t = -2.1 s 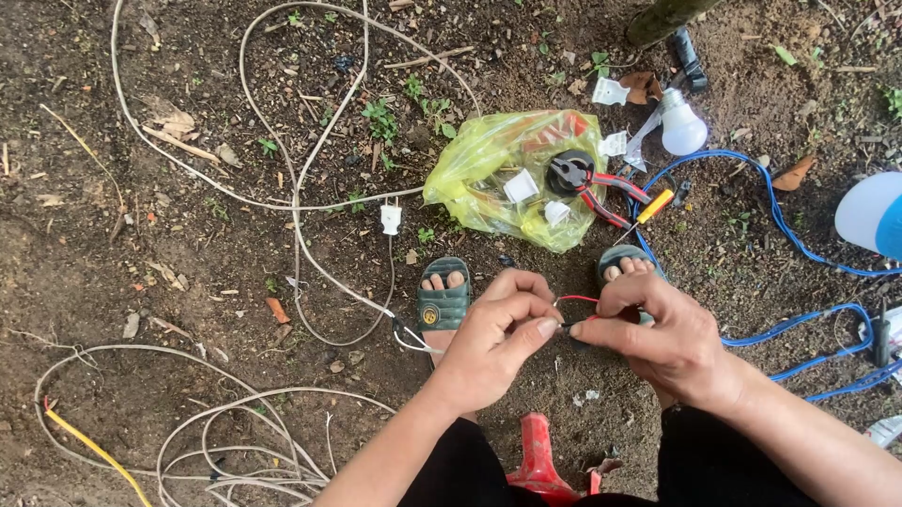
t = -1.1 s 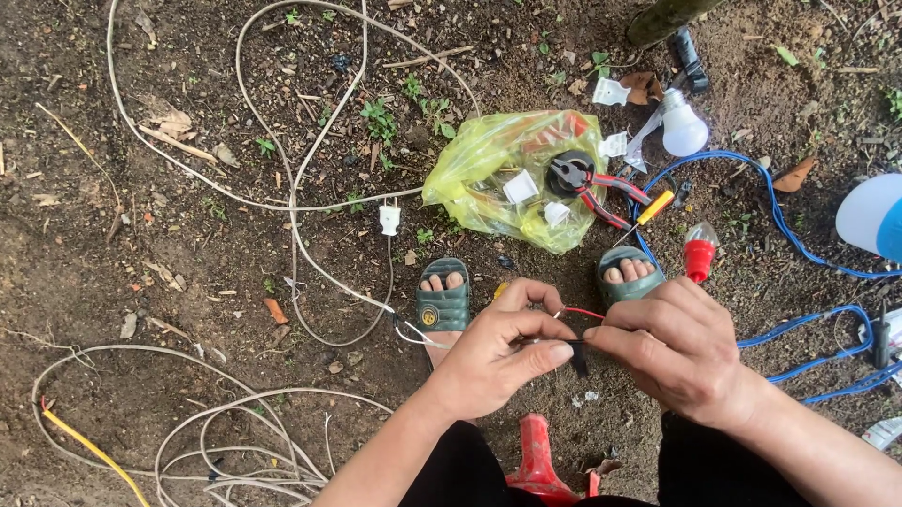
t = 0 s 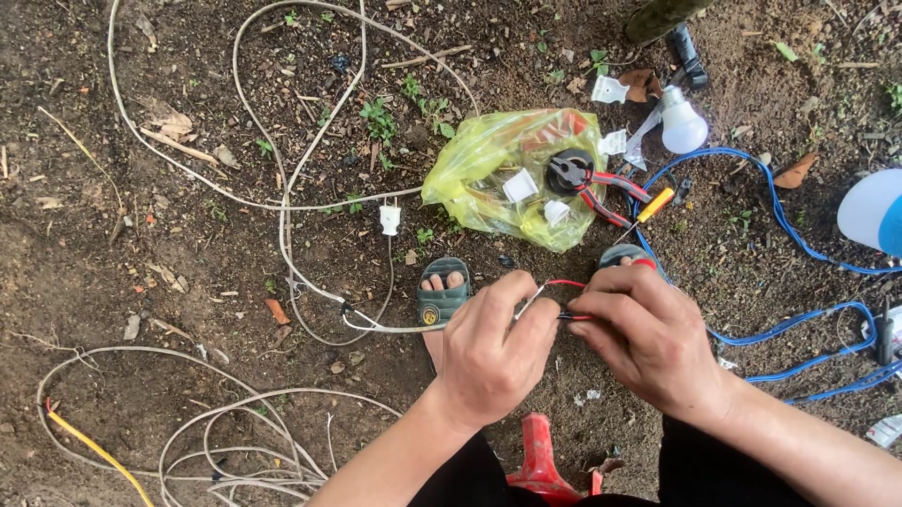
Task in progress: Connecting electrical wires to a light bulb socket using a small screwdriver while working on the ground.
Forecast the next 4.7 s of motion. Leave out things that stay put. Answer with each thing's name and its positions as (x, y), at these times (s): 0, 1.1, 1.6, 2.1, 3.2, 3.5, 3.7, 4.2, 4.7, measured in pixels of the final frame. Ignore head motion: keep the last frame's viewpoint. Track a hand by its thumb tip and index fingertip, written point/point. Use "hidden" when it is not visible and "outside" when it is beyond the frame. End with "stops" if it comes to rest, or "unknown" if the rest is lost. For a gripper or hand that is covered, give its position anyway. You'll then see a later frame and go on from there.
small bulb in red socket with red wires: (643, 263) (570, 283) (612, 260) (577, 230) (533, 198) (492, 224) (542, 193) (518, 171) (597, 193)
long white electrical cable: (318, 290) (336, 282) (338, 276) (332, 279) (336, 278) (338, 272) (339, 270) (333, 282) (335, 277)
strip of black electrical tape: (565, 318) (572, 312) (591, 309) (586, 318) (567, 318) (563, 320) (566, 324) (556, 300) (555, 302)
left hand: (553, 301)/(548, 305) (562, 313)/(555, 313) (575, 325)/(565, 330) (557, 319)/(564, 314) (554, 300)/(553, 298) (540, 293)/(542, 293) (552, 306)/(563, 315) (539, 307)/(561, 252) (558, 316)/(578, 262)
right hand: (576, 322)/(576, 300) (587, 311)/(581, 304) (612, 294)/(609, 288) (644, 315)/(633, 295) (579, 331)/(590, 331) (583, 326)/(593, 328) (576, 310)/(585, 311) (608, 299)/(599, 294) (565, 306)/(565, 298)

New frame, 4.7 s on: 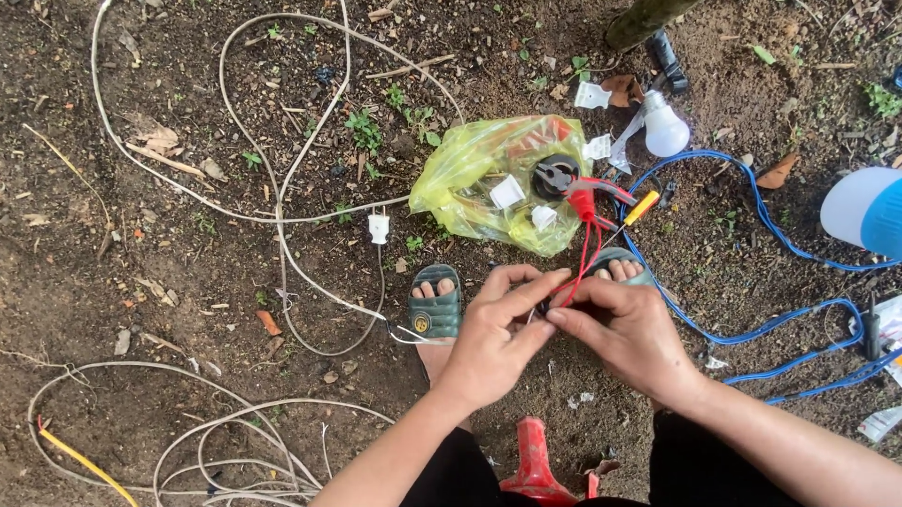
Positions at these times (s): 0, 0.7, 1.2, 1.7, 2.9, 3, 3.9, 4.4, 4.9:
small bulb in red socket with red wires: (581, 200) (605, 210) (557, 224) (563, 223) (576, 273) (556, 290) (570, 181) (536, 199) (553, 170)
strip of black electrical tape: (543, 308) (540, 302) (540, 323) (535, 342) (555, 305) (563, 301) (599, 258) (589, 292) (574, 295)
left hand: (546, 323)/(564, 268) (528, 305)/(543, 288) (537, 328)/(538, 318) (522, 348)/(525, 346) (543, 320)/(547, 303) (540, 316)/(550, 302) (555, 305)/(564, 309) (551, 314)/(568, 297) (557, 313)/(574, 263)
right hand: (552, 313)/(553, 304) (561, 306)/(557, 300) (569, 312)/(568, 321) (570, 323)/(566, 332) (562, 311)/(570, 312) (566, 307)/(572, 311) (601, 256)/(602, 270) (583, 296)/(579, 290) (575, 290)/(566, 301)

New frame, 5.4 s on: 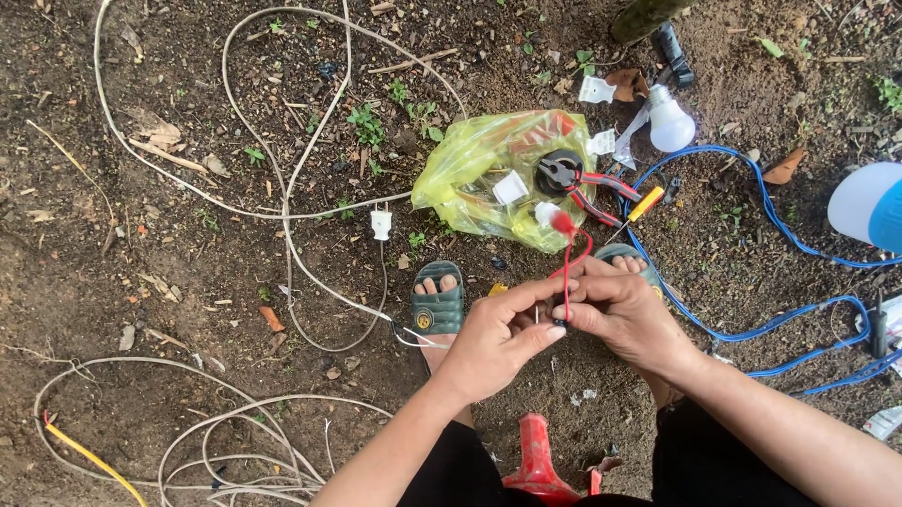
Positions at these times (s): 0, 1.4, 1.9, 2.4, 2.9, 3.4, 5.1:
small bulb in red socket with red wires: (561, 223) (574, 212) (567, 195) (563, 202) (559, 210) (549, 215) (555, 228)
left hand: (559, 328)/(569, 276) (562, 336)/(562, 347) (566, 333)/(539, 338) (556, 319)/(552, 317) (560, 323)/(546, 320) (549, 328)/(540, 328) (480, 496)/(480, 476)
right hand: (555, 309)/(557, 313) (575, 295)/(571, 309) (572, 326)/(561, 288) (570, 333)/(557, 292) (568, 331)/(555, 291) (565, 334)/(559, 299) (569, 316)/(558, 317)

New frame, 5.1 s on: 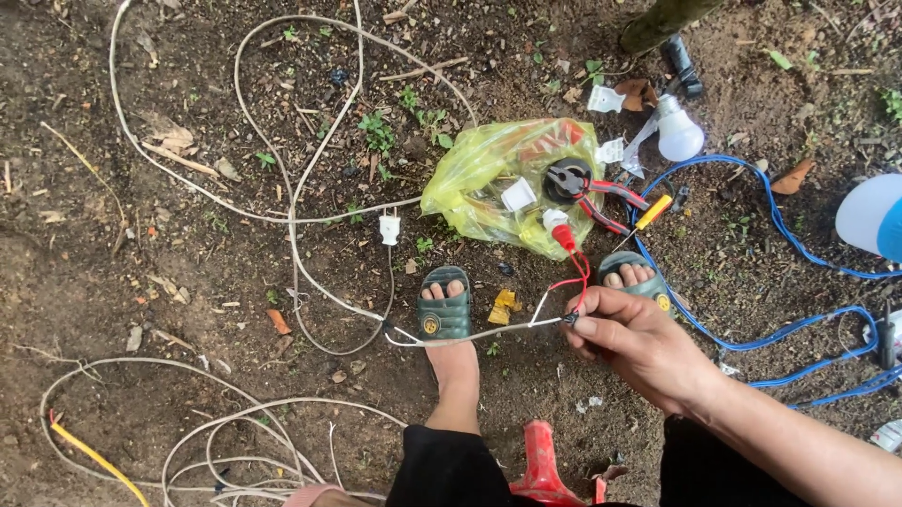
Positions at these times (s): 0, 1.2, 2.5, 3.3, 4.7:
small bulb in red socket with red wires: (562, 234) (569, 226) (565, 227) (577, 232) (595, 256)
strip of black electrical tape: (569, 320) (573, 325) (577, 326) (589, 327) (621, 298)
left hand: (483, 501)/(483, 480) (562, 319)/(564, 324) (561, 321)/(563, 326) (578, 328)/(563, 338) (566, 325)/(559, 332)
right hand: (576, 322)/(564, 322) (579, 333)/(571, 335) (577, 330)/(570, 335) (577, 335)/(588, 336) (609, 339)/(590, 302)

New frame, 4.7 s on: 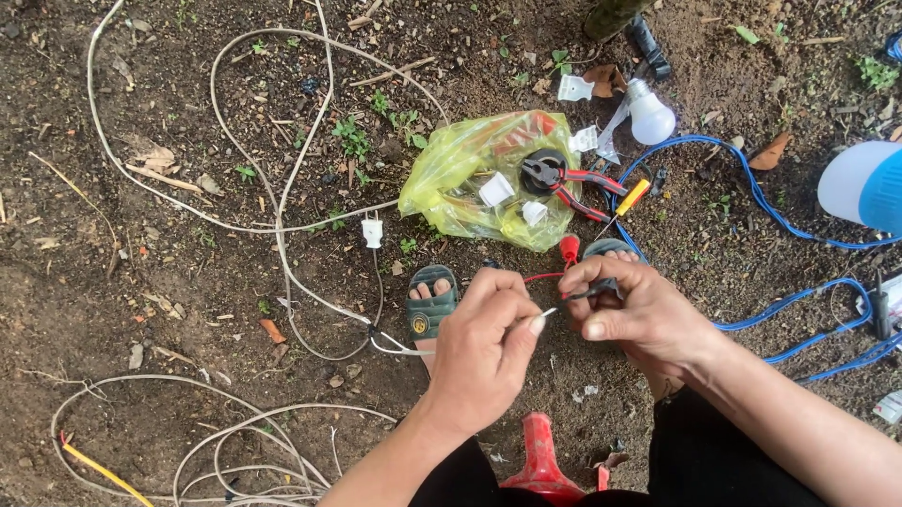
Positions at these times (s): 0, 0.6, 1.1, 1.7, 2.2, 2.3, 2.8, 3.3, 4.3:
small bulb in red socket with red wires: (569, 248) (549, 264) (538, 235) (600, 284) (575, 245) (610, 262) (592, 264) (544, 252) (545, 254)
strip of black electrical tape: (598, 287) (591, 258) (577, 226) (703, 192) (694, 178) (678, 191) (670, 217) (762, 156) hidden
left hand: (540, 318)/(535, 325) (549, 296)/(551, 319) (545, 289)/(552, 310) (539, 307)/(543, 320) (530, 301)/(527, 278) (545, 298)/(536, 259) (598, 290)/(605, 291) (552, 280)/(565, 288) (544, 282)/(559, 291)
right hand: (587, 329)/(569, 293) (569, 255)/(582, 266) (567, 227)/(582, 243) (721, 158)/(726, 174) (665, 180)/(659, 192) (649, 202)/(642, 212) (643, 221)/(639, 236) (735, 160)/(768, 145) (779, 158)/(867, 94)

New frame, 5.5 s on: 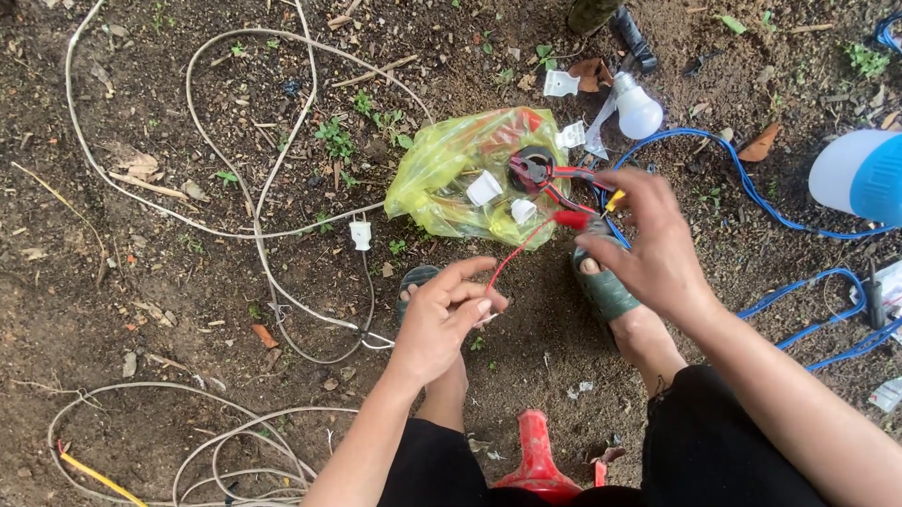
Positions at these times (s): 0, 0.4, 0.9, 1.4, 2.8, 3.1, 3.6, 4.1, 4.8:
small bulb in red socket with red wires: (572, 220) (472, 228) (622, 251) (786, 178) (573, 97) (596, 73) (592, 81) stops
long white electrical cable: (300, 306) (297, 307) (289, 317) (286, 319) (291, 311) stops
left hand: (486, 305)/(496, 260) (496, 324)/(501, 254) (490, 324)/(499, 334) (457, 316)/(463, 325) (465, 320)/(465, 312) (468, 316)/(460, 311) (465, 310)/(463, 302) (477, 307)/(479, 312) (495, 332)/(494, 332)
right hand: (584, 239)/(598, 184) (512, 304)/(494, 287) (527, 299)/(529, 295) (706, 173)/(701, 183) (644, 72)/(633, 71) (666, 39)/(656, 37) (646, 82)/(668, 17) (500, 297)/(492, 277) (514, 324)/(529, 327)

